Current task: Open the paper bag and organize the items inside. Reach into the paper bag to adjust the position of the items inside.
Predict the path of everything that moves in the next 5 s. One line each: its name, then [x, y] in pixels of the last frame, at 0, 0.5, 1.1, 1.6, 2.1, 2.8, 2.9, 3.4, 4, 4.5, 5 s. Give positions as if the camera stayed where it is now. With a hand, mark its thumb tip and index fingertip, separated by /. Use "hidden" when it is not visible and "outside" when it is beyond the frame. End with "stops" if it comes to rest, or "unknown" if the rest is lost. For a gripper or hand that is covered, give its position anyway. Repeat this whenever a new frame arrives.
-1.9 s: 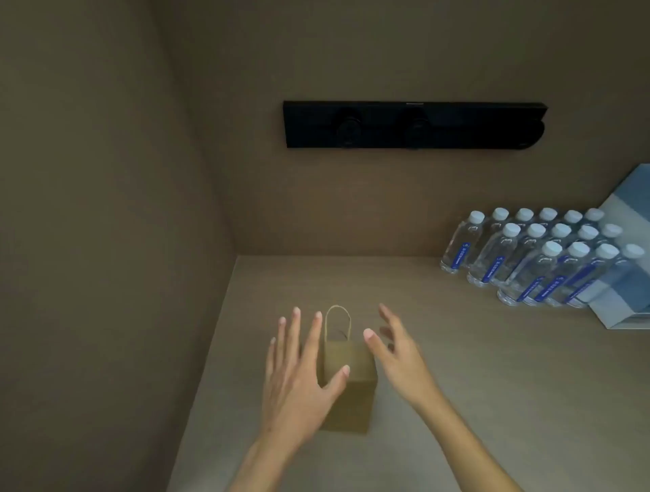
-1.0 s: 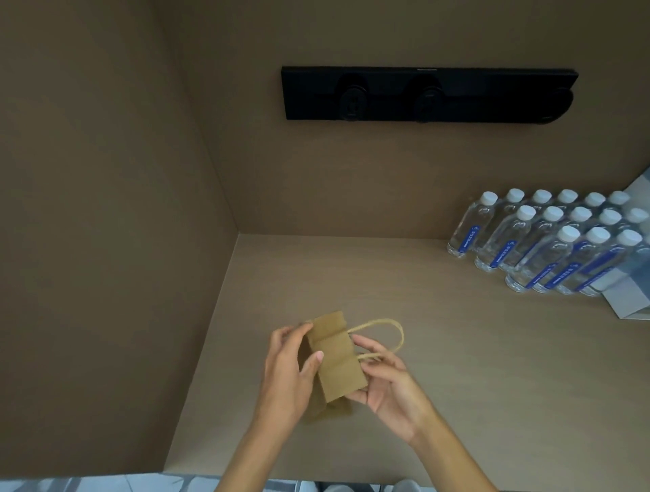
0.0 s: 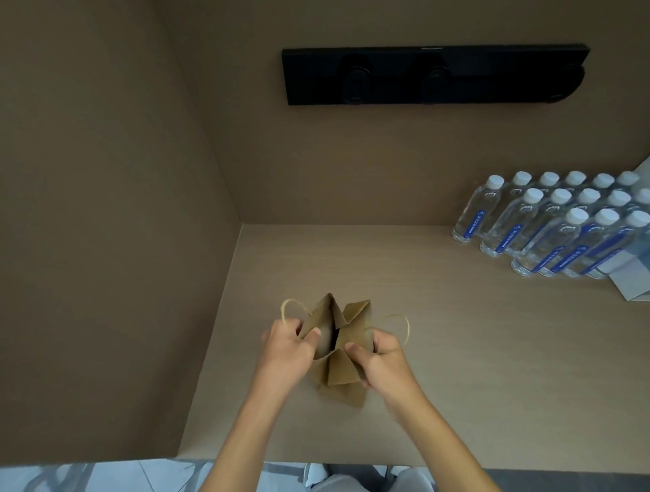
brown paper bag with handles: [339, 347] [344, 362] [340, 361] [345, 373] [344, 371] [368, 365] [371, 363] [373, 363] [374, 353] [371, 351] [366, 346]
white and blue paper cup: hidden [332, 372] [332, 372] [332, 372] [332, 372] [344, 379] [347, 379] [353, 379] hidden hidden hidden
left hand: [315, 330]/[302, 348] [280, 357]/[272, 353] [329, 313]/[321, 305] [313, 366]/[311, 327] [308, 376]/[317, 319] [331, 377]/[330, 319] [330, 379]/[332, 320] [331, 378]/[333, 320] [336, 374]/[340, 314] [332, 370]/[337, 312] [331, 365]/[334, 311]
right hand: [347, 346]/[352, 358] [407, 372]/[393, 311] [377, 394]/[370, 378] [386, 373]/[384, 366] [392, 390]/[392, 402] [364, 375]/[365, 369] [362, 364]/[365, 361] [355, 374]/[356, 369] [340, 361]/[339, 354] [340, 357]/[339, 351] [336, 364]/[340, 367]

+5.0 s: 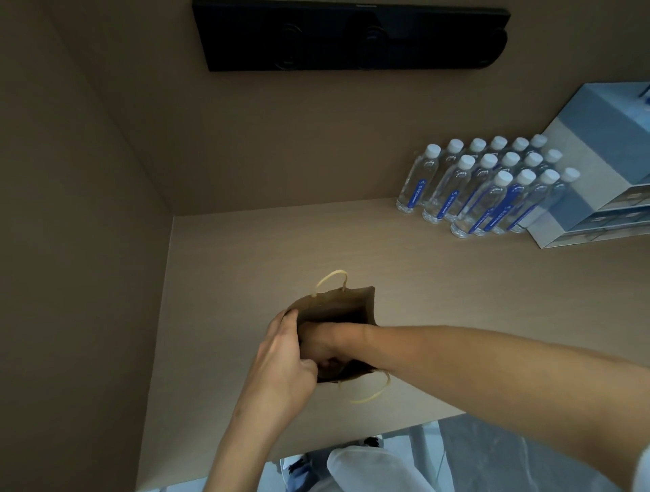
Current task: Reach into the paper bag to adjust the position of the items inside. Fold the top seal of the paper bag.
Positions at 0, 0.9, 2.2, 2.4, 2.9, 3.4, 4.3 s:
brown paper bag with handles: [333, 333] [332, 321] [333, 324] [333, 324] [333, 340] [332, 344] [362, 357]
left hand: [299, 359]/[295, 301] [302, 356]/[302, 291] [307, 331]/[273, 274] [302, 372]/[265, 287] [303, 344]/[311, 314] [309, 343]/[306, 316] [333, 351]/[331, 349]
right hand: [303, 355]/[307, 357] [324, 343]/[323, 344] [422, 279]/[417, 271] [391, 369]/[381, 284] [360, 333]/[357, 311] [352, 338]/[355, 313] [394, 345]/[388, 343]

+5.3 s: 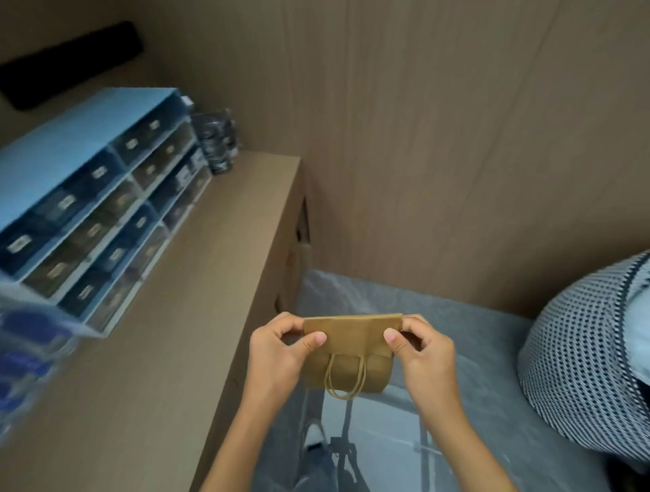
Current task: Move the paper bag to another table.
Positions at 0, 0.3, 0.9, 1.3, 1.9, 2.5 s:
brown paper bag with handles: [349, 352] [372, 250] [358, 148] [305, 137] [230, 177] [215, 181]
left hand: [323, 338]/[316, 338] [352, 242]/[350, 239] [342, 149]/[338, 150] [292, 146]/[291, 140] [221, 191]/[220, 190] [207, 195]/[205, 196]
right hand: [386, 331]/[381, 337] [402, 243]/[397, 244] [375, 144]/[372, 143] [313, 135]/[312, 132] [229, 169]/[229, 167] [214, 175]/[209, 169]

